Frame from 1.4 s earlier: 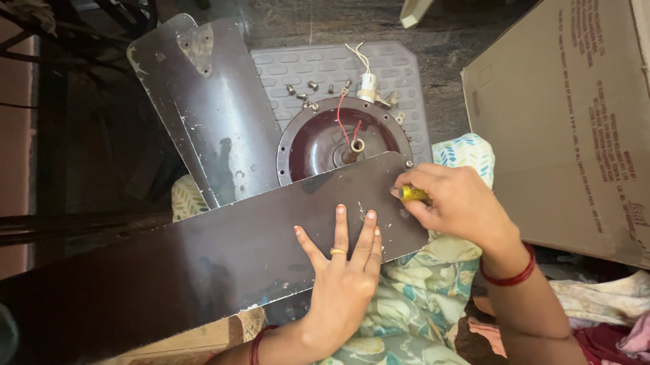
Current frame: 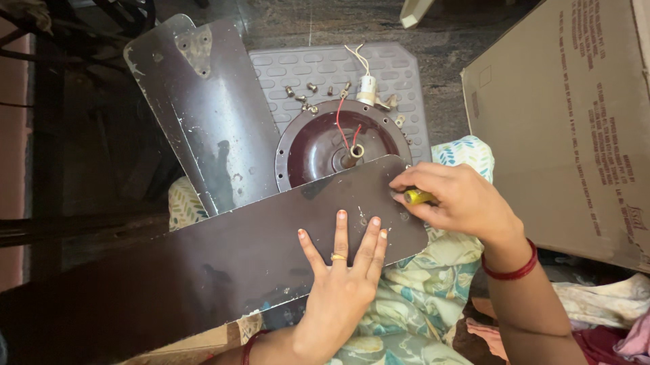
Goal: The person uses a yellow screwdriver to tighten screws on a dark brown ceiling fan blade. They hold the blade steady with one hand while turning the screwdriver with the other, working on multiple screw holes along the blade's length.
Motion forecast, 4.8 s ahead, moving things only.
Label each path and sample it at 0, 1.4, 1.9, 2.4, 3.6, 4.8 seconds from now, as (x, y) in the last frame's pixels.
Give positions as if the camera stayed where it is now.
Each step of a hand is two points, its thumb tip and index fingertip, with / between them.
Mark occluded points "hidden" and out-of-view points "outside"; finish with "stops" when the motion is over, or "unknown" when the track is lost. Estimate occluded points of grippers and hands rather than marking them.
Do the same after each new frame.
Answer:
yellow screwdriver: (416, 197) (406, 192) (415, 193) (401, 193) stops

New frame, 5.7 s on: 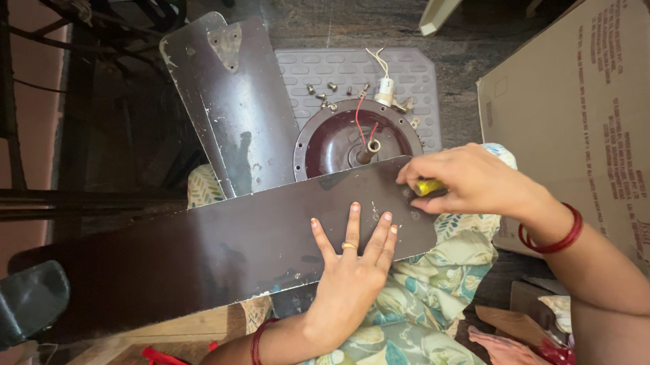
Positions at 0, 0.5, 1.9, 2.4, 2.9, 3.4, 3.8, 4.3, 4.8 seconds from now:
yellow screwdriver: (427, 187) (431, 192) (426, 188) (438, 189) (486, 193) (480, 205) (480, 204) (468, 180) (461, 183)
right hand: (419, 204)/(412, 182) (415, 203)/(415, 190) (421, 199)/(414, 185) (427, 194)/(421, 182) (480, 192)/(478, 181) (473, 214)/(466, 193) (472, 210)/(465, 192) (454, 187)/(488, 163) (447, 196)/(472, 155)

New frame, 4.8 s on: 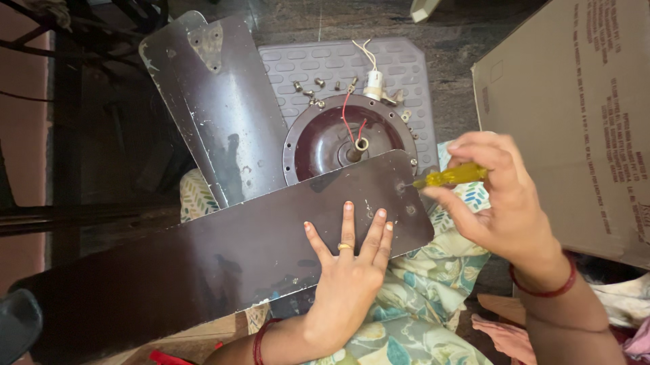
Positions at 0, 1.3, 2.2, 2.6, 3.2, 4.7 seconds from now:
yellow screwdriver: (449, 177) (457, 181) (463, 175) (498, 193) (427, 189) (406, 186)
right hand: (436, 191)/(459, 148) (455, 183)/(499, 176) (451, 176)/(509, 162) (481, 189)/(527, 152) (406, 192)/(411, 182) (410, 202)/(398, 170)

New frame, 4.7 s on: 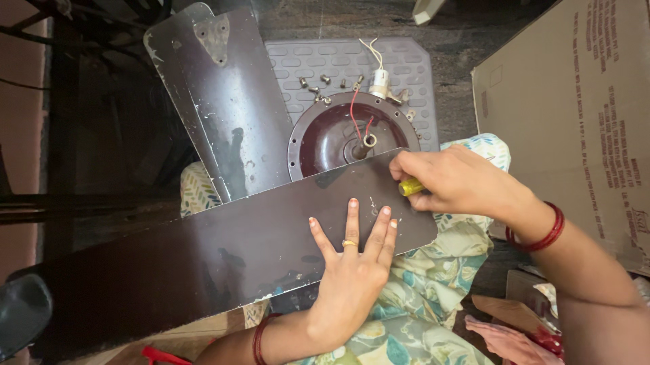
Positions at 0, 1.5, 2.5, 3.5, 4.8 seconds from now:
yellow screwdriver: (410, 187) (406, 187) (416, 182) (432, 187) (426, 196)
right hand: (413, 203)/(402, 171) (415, 200)/(403, 178) (413, 196)/(408, 180) (426, 197)/(410, 181) (419, 203)/(409, 186)

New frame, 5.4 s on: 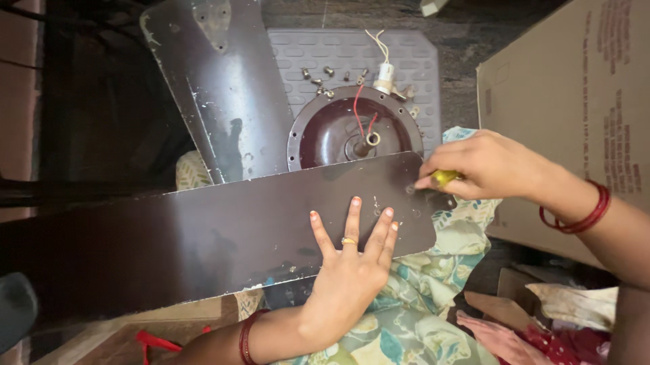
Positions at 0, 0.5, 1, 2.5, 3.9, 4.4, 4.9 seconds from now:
yellow screwdriver: (442, 178) (497, 234) (487, 232) (467, 233) (481, 200) (473, 223) (481, 217)
dark brown fan blade: (218, 241) (227, 241) (226, 248) (222, 256) (229, 258) (231, 258) (235, 257)
right hand: (431, 189)/(426, 174) (486, 245)/(484, 223) (475, 234)/(476, 222) (460, 250)/(461, 238) (465, 217)/(454, 211) (503, 231)/(455, 230) (500, 236)/(458, 225)

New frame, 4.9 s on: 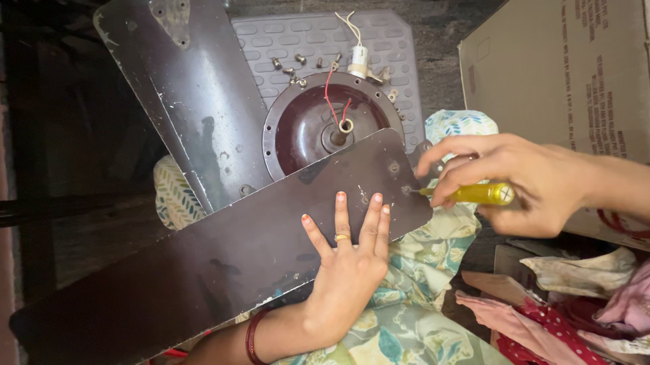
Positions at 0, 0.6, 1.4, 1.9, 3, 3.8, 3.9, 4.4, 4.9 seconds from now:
yellow screwdriver: (469, 193) (465, 181) (457, 186) (460, 183) (459, 186) (462, 175) (462, 178) (462, 175) (464, 183)
right hand: (490, 209)/(447, 204) (462, 193)/(474, 160) (454, 195)/(485, 169) (447, 207)/(511, 175) (463, 197)/(502, 167) (470, 187)/(508, 160) (464, 190)/(512, 167) (463, 186)/(506, 164) (448, 201)/(506, 166)

